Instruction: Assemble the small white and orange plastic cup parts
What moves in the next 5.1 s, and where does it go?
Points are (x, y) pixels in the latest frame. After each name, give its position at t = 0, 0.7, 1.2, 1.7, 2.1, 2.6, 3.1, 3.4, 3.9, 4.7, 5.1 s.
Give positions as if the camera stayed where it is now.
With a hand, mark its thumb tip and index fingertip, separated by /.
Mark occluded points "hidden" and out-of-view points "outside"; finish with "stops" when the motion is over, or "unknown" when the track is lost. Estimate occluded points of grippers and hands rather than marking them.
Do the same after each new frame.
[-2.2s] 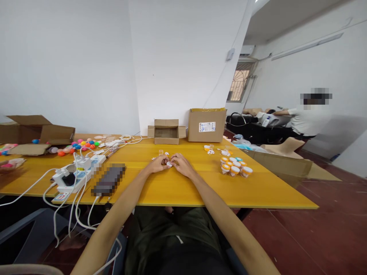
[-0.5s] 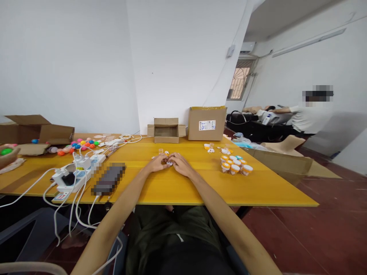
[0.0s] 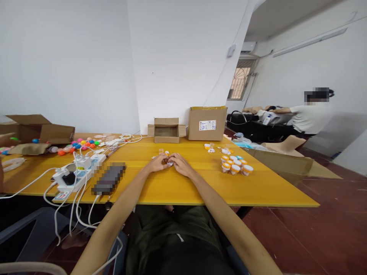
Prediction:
right hand: (172, 162)/(167, 165) (178, 160)/(176, 162) (177, 161)/(173, 163) (175, 160)/(173, 162) (172, 162)/(170, 164) stops

